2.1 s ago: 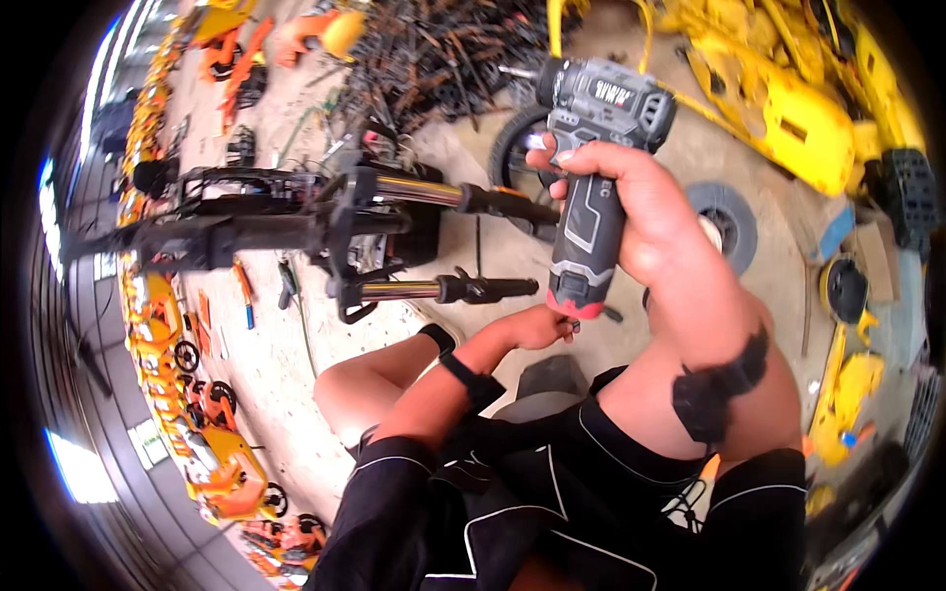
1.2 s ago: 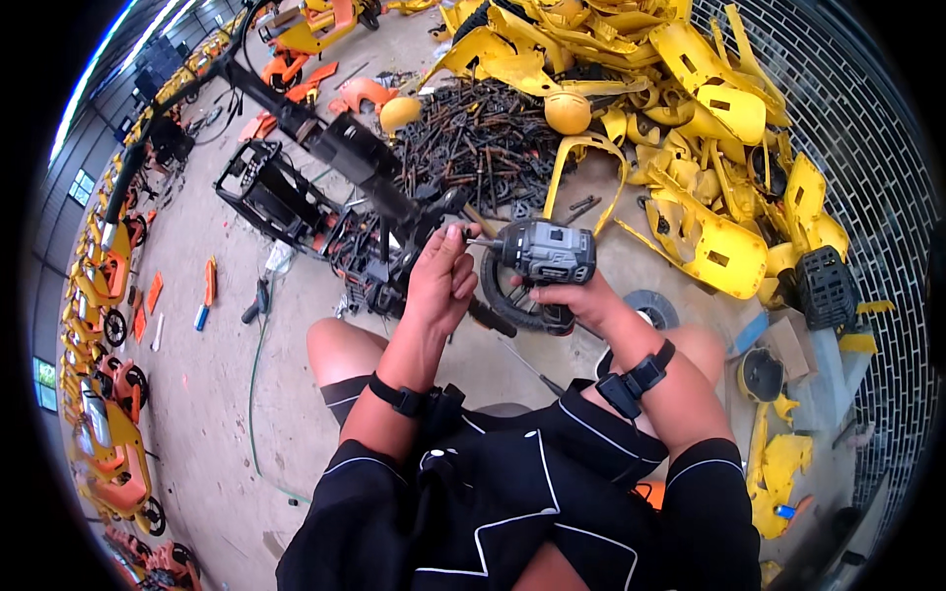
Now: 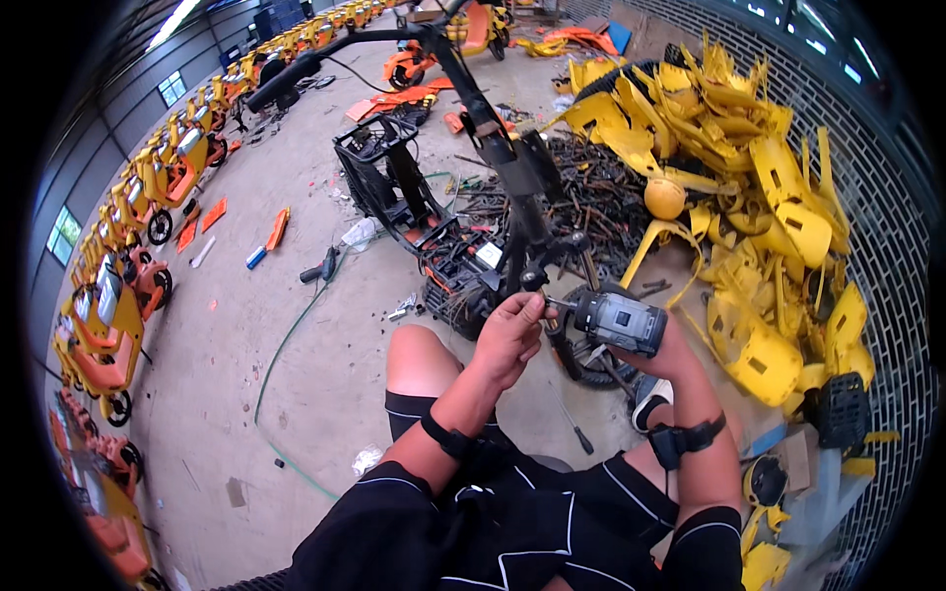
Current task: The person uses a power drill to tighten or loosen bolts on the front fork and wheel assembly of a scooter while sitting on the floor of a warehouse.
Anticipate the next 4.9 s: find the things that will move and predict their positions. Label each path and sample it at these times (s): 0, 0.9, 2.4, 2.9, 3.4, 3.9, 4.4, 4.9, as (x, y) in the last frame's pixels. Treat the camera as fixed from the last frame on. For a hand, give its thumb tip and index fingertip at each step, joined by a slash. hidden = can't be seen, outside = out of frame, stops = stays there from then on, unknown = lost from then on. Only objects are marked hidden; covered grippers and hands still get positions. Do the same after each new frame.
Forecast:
grey cordless drill: (615, 322) (640, 304) (621, 286) (617, 282) (612, 277) (615, 274) (615, 279) (602, 277)
left hand: (532, 297)/(542, 303) (581, 252)/(587, 265) (573, 249)/(588, 248) (569, 260)/(583, 264) (458, 237)/(466, 242) (547, 267)/(521, 272) (550, 277)/(529, 271) (539, 277)/(522, 274)
right hand: (611, 355)/(610, 323) (625, 312)/(613, 311) (604, 298)/(602, 290) (600, 295)/(597, 286) (595, 287)/(590, 285) (599, 292)/(595, 288) stops

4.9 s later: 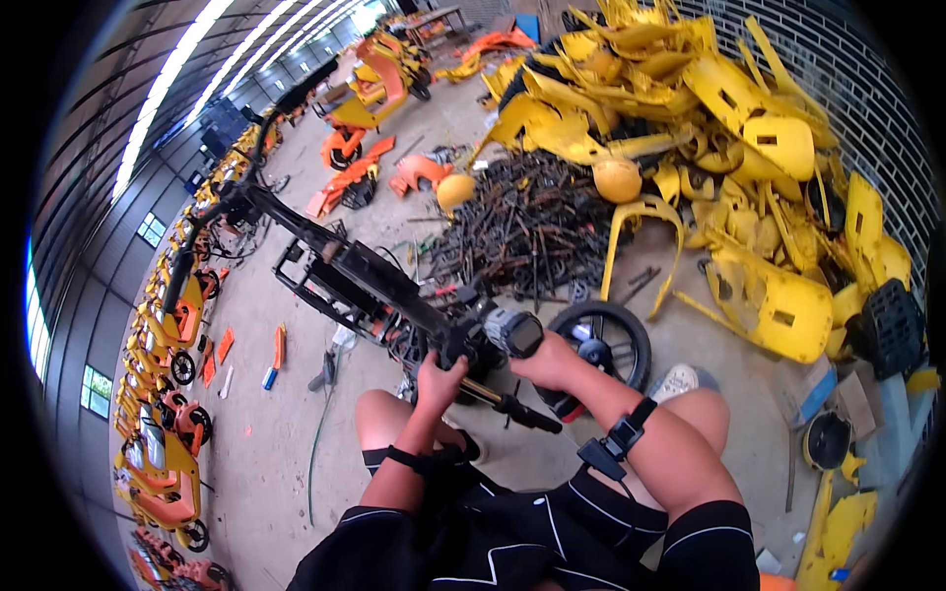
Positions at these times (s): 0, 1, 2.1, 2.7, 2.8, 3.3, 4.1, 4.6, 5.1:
grey cordless drill: (519, 341) (506, 356) (505, 369) (514, 358) (515, 354) (520, 341) stops
right hand: (515, 363)/(519, 346) (508, 383)/(515, 331) (498, 395)/(510, 344) (498, 385)/(504, 362) (503, 378)/(501, 369) (501, 351)/(498, 352) (506, 339)/(503, 340) stops

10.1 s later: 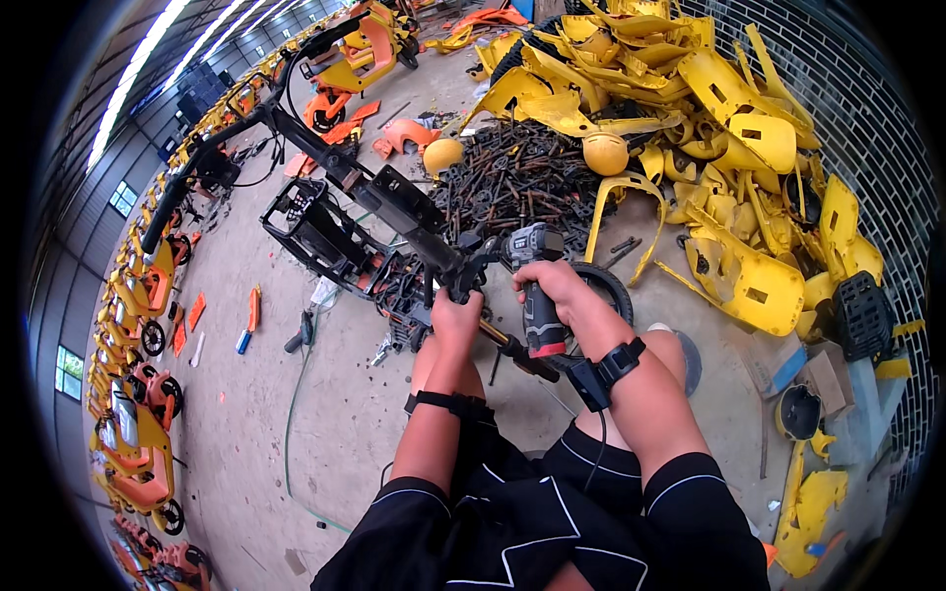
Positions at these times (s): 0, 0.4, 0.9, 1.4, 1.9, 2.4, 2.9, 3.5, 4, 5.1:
grey cordless drill: (537, 266) (540, 268) (537, 270) (537, 273) (535, 274) (538, 279) (533, 266) (536, 274) (570, 270) (582, 294)
left hand: (472, 291)/(458, 290) (473, 291)/(457, 290) (472, 291)/(458, 290) (473, 291)/(457, 290) (474, 290)/(458, 289) (475, 291)/(457, 289) (472, 293)/(457, 289) (464, 294)/(451, 292) (478, 288)/(462, 295) (439, 305)/(422, 299)
right hand: (518, 276)/(518, 281) (522, 276)/(520, 281) (520, 279)/(518, 283) (520, 280)/(517, 285) (519, 284)/(515, 289) (521, 290)/(518, 295) (532, 291)/(531, 287) (527, 270)/(521, 264) (554, 283)/(549, 275) (571, 293)/(566, 295)

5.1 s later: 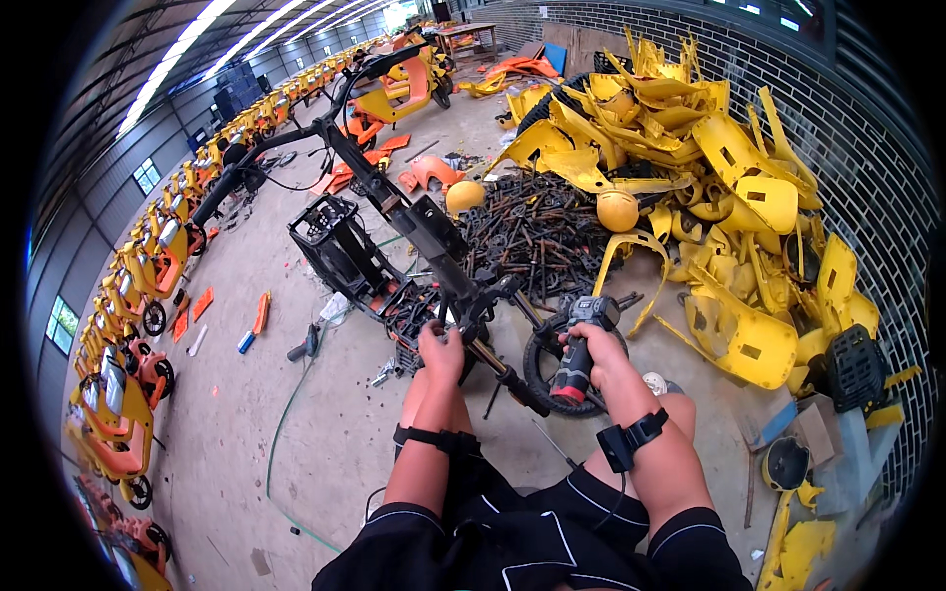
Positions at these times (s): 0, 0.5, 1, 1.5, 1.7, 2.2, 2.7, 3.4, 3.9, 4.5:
grey cordless drill: (584, 331) (572, 346) (571, 347) (568, 350) (570, 349) (569, 354) (564, 365) (567, 369) (566, 363) (560, 330)
left hand: (453, 329)/(437, 322) (473, 349)/(459, 321) (518, 368)/(513, 345) (524, 369)/(521, 342) (522, 362)/(516, 339) (522, 359)/(528, 352) (513, 350)/(521, 349) (508, 347)/(518, 356) (507, 339)/(518, 348) (512, 301)/(527, 302)
right hand: (574, 329)/(569, 331) (560, 351)/(554, 349) (560, 353)/(552, 354) (557, 358)/(548, 360) (557, 359)/(549, 362) (556, 367)/(548, 367) (552, 378)/(542, 376) (559, 380)/(548, 377) (556, 374)/(546, 372) (546, 334)/(538, 331)

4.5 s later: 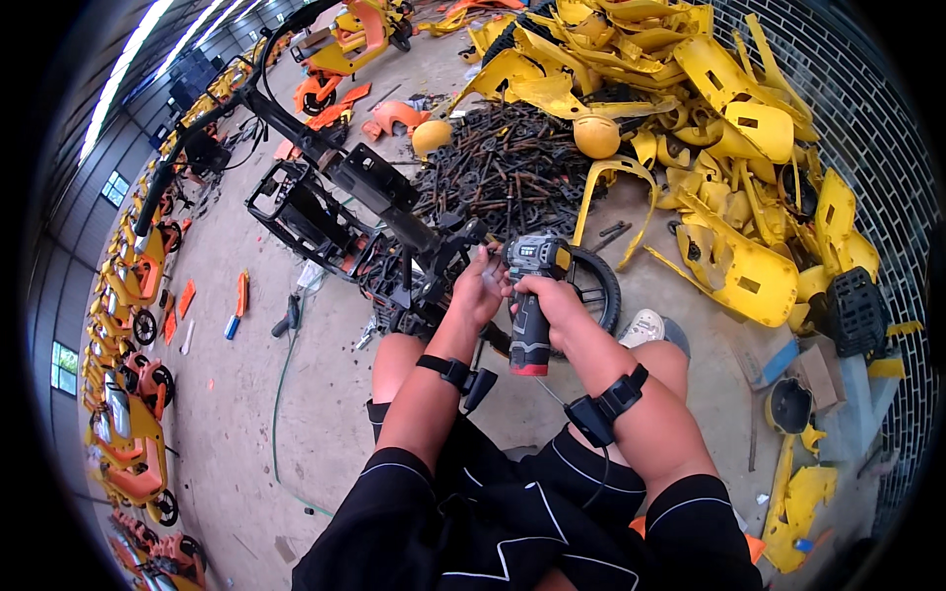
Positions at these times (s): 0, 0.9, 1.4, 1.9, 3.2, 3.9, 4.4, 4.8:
left hand: (478, 248)/(496, 247) (474, 247)/(492, 240) (473, 246)/(493, 238) (476, 255)/(495, 256) (522, 333)/(525, 334) stops
right hand: (518, 284)/(510, 281) (510, 287)/(503, 290) (506, 283)/(501, 284) (504, 277)/(497, 279) (497, 279)/(491, 287) stops

